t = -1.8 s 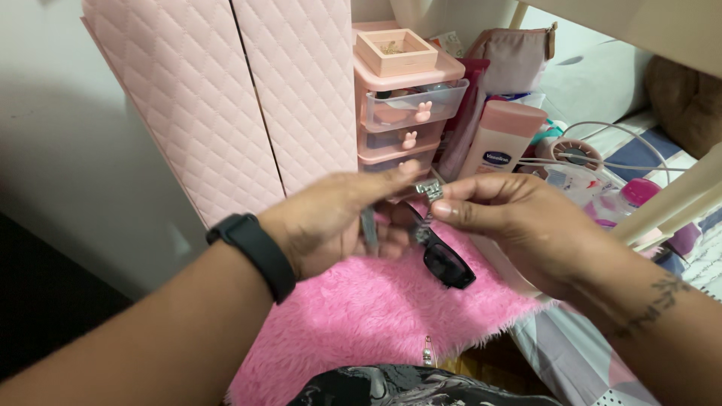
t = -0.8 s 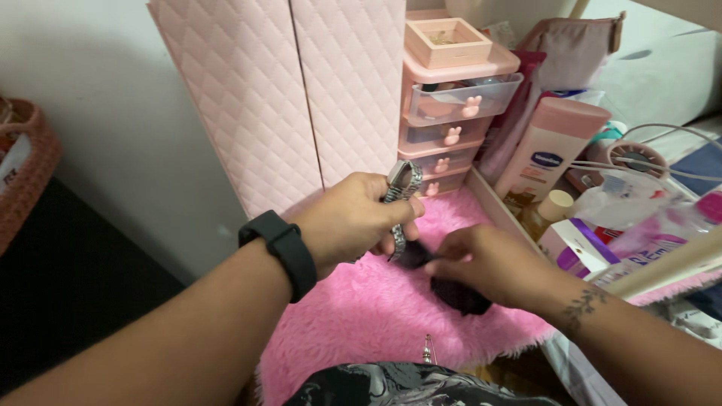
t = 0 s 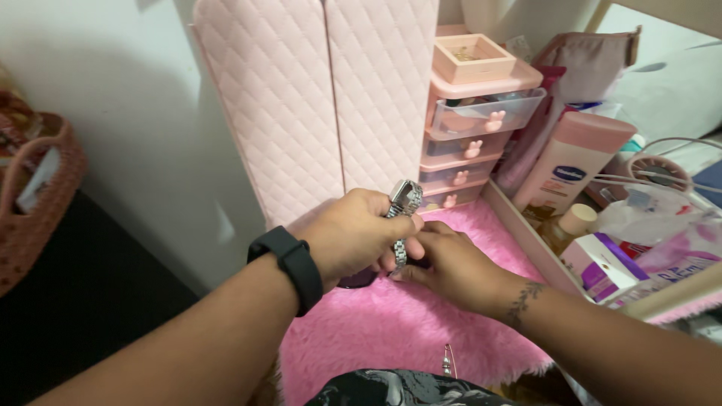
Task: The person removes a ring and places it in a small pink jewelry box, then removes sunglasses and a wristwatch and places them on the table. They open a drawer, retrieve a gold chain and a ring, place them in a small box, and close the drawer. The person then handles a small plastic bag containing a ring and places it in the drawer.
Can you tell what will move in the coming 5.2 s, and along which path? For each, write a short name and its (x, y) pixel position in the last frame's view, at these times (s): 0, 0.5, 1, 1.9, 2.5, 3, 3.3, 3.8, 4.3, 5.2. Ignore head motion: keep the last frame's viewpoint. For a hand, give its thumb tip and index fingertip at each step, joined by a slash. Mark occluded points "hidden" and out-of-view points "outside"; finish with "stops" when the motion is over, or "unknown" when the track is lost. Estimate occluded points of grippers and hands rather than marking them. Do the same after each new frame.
silver metal wristwatch: (403, 200) (481, 202) (500, 207) (543, 191) (549, 194) (550, 201) (555, 205) (569, 211) (558, 213) (529, 212)
black sunglasses: (372, 274) (424, 267) (424, 267) (424, 267) (424, 267) (424, 267) (424, 267) (424, 267) (424, 267) hidden
clear drawer with pink bunny knob: (449, 198) hidden hidden (476, 189) (477, 191) (484, 193) (494, 192) (519, 222) (540, 262) (540, 262)
left hand: (417, 222)/(413, 244) (493, 243)/(487, 239) (481, 197)/(493, 186) (458, 209)/(457, 204) (463, 222)/(452, 209) (468, 215)/(459, 189) (469, 213)/(457, 189) (485, 237)/(466, 232) (492, 230)/(499, 217) (530, 221)/(522, 203)
right hand: (398, 275)/(399, 248) (498, 220)/(479, 220) (526, 225)/(508, 230) (564, 206)/(553, 208) (571, 210)/(563, 215) (572, 215)/(563, 221) (577, 220)/(563, 224) (596, 225)/(575, 225) (587, 231)/(565, 228) (530, 243)/(490, 272)

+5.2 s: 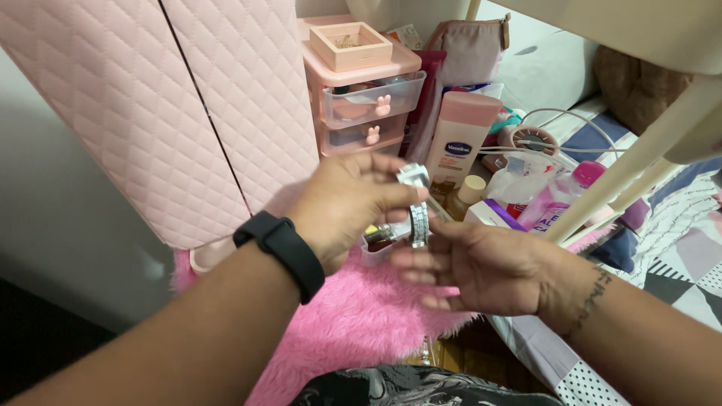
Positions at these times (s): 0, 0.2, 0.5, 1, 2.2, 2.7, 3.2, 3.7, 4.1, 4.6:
silver metal wristwatch: (414, 186) (405, 207) (404, 257) (408, 247) (382, 221) hidden hidden hidden hidden hidden
clear drawer with pink bunny knob: (386, 237) (386, 237) (386, 237) (386, 237) (410, 182) (419, 174) (425, 179) (409, 186) (391, 193) (356, 209)
small pink jewelry box base: (383, 181) (383, 181) (383, 181) (383, 181) (383, 181) (391, 181) (401, 181) (425, 195) (412, 229) (413, 222)
small pink box lid: (383, 178) (383, 178) (383, 178) (383, 178) (383, 178) (393, 179) (405, 181) (423, 183) (410, 213) (413, 199)
left hand: (415, 194)/(409, 178) (407, 207)/(401, 215) (393, 227)/(389, 237) (393, 215)/(393, 215) (383, 178)/(382, 176) (379, 165)/(376, 163) (395, 168)/(397, 166) (441, 208)/(424, 133) (420, 267)/(409, 210) (420, 244)/(415, 172)
right hand: (421, 214)/(391, 248) (422, 208)/(394, 236) (396, 240)/(391, 258) (399, 232)/(414, 245) (420, 240)/(408, 220) (422, 235)/(409, 219) (422, 235)/(409, 217) (423, 211)/(415, 176) (418, 263)/(407, 205) (413, 248)/(399, 205)

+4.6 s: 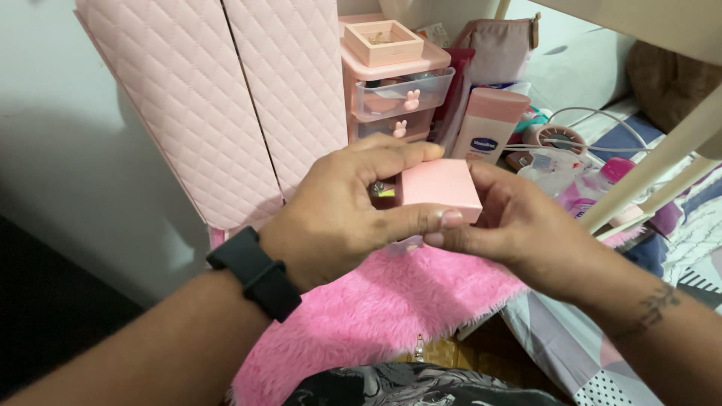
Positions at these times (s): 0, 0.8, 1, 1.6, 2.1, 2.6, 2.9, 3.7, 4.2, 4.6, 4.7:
small pink jewelry box base: (442, 208) (440, 213) (433, 215) (430, 215) (438, 218) (400, 223) (393, 236) (405, 229) (402, 230) (393, 289) (402, 290)
small pink box lid: (440, 188) (419, 196) (415, 202) hidden hidden (355, 239) (359, 212) (318, 219) (291, 224) (306, 215) (308, 215)
small clear plastic jewelry bag: hidden hidden hidden hidden hidden hidden hidden (405, 229) (402, 227) (393, 287) (402, 288)
left hand: (452, 221)/(446, 158) (439, 213)/(436, 198) (428, 232)/(425, 202) (423, 233)/(435, 197) (422, 229)/(429, 208) (386, 213)/(396, 204) (387, 215)/(386, 217) (344, 260)/(348, 264) (320, 228)/(316, 222) (341, 220)/(336, 211) (342, 221)/(338, 213)
right hand: (440, 233)/(427, 193) (433, 251)/(419, 195) (425, 252)/(414, 196) (424, 233)/(414, 194) (431, 244)/(413, 192) (384, 226)/(381, 208) (383, 252)/(363, 202) (409, 260)/(397, 210) (400, 260)/(404, 217) (399, 320)/(396, 258) (398, 315)/(399, 260)

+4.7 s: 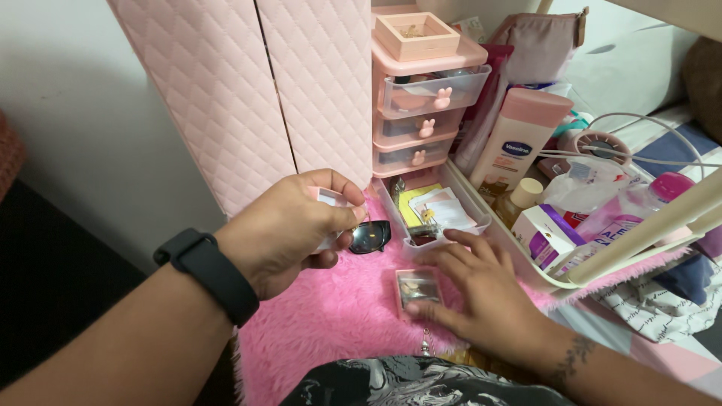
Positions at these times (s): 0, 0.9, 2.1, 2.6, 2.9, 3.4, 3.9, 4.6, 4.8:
small pink box lid: (331, 210) (369, 207) hidden (360, 304) (348, 304) stops
thin gold chain: (368, 228) (405, 227) (442, 224) (433, 224) (428, 222) (419, 218) (436, 190) (438, 193) (435, 187)
left hand: (363, 219)/(359, 210) (396, 209)/(393, 197) (376, 252)/(378, 239) (374, 323)/(370, 275) (412, 249)/(416, 223) (395, 195)/(416, 212) (388, 198)/(402, 210) (383, 170)/(395, 176) (398, 170)/(406, 182)
right hand: (413, 316)/(416, 261) (438, 250)/(421, 240) (455, 191)/(452, 222) (448, 195)/(441, 225) (445, 198)/(435, 228) (475, 211)/(472, 230) (512, 177)/(503, 189) (485, 193)/(466, 197) (492, 184)/(476, 209)

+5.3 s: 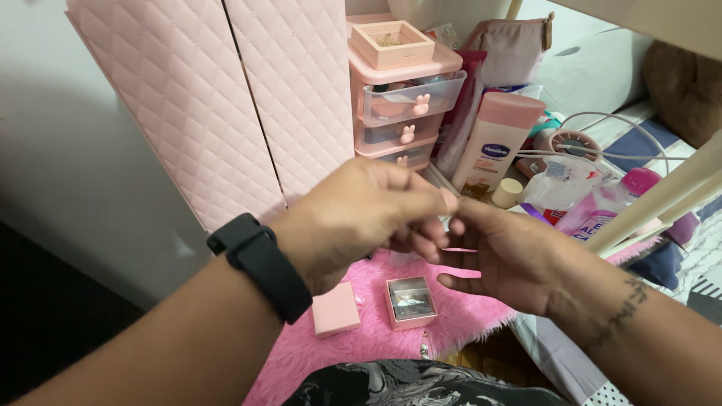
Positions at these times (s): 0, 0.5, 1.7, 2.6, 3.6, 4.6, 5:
thin gold chain: (444, 200) (473, 211) (428, 229) (422, 232) (423, 232) (413, 214) (384, 210)
small clear plastic jewelry bag: (411, 299) (411, 299) (411, 299) (411, 299) (411, 299) (411, 299) (409, 268)
left hand: (447, 201)/(442, 221) (447, 250)/(449, 239) (417, 197)/(425, 204) (421, 217)/(425, 221) (419, 225)/(428, 224) (409, 194)/(414, 193) (389, 193)/(393, 197)
right hand: (446, 194)/(439, 227) (484, 164)/(444, 169) (441, 192)/(416, 205) (435, 220)/(422, 229) (439, 222)/(425, 235) (423, 303)/(410, 268) (424, 267)/(421, 266)

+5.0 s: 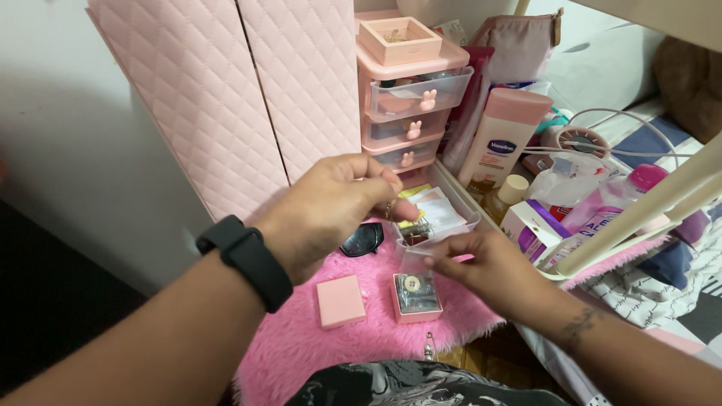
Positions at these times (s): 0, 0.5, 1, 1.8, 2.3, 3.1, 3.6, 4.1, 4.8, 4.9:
thin gold chain: (390, 206) hidden hidden hidden hidden hidden hidden (409, 245) (412, 289) (413, 292)
small clear plastic jewelry bag: (415, 265) (432, 226) (434, 224) (408, 239) (416, 284) (414, 290) (409, 292) (412, 298) stops
left hand: (395, 190)/(399, 194) (408, 204)/(406, 217) (422, 211)/(408, 223) (395, 238)/(385, 249) (400, 275)/(395, 279) (405, 282)/(401, 280) (405, 259)/(400, 262) (429, 220)/(445, 221) (409, 279)/(416, 277) (404, 289)/(406, 283)
right hand: (429, 264)/(426, 263) (450, 209)/(437, 222) (434, 242)/(431, 255) (434, 269)/(426, 263) (428, 286)/(446, 289) (429, 298)/(432, 278) (428, 305)/(418, 291) (409, 289)/(426, 261) (420, 286)/(426, 290) (420, 296)/(424, 289)

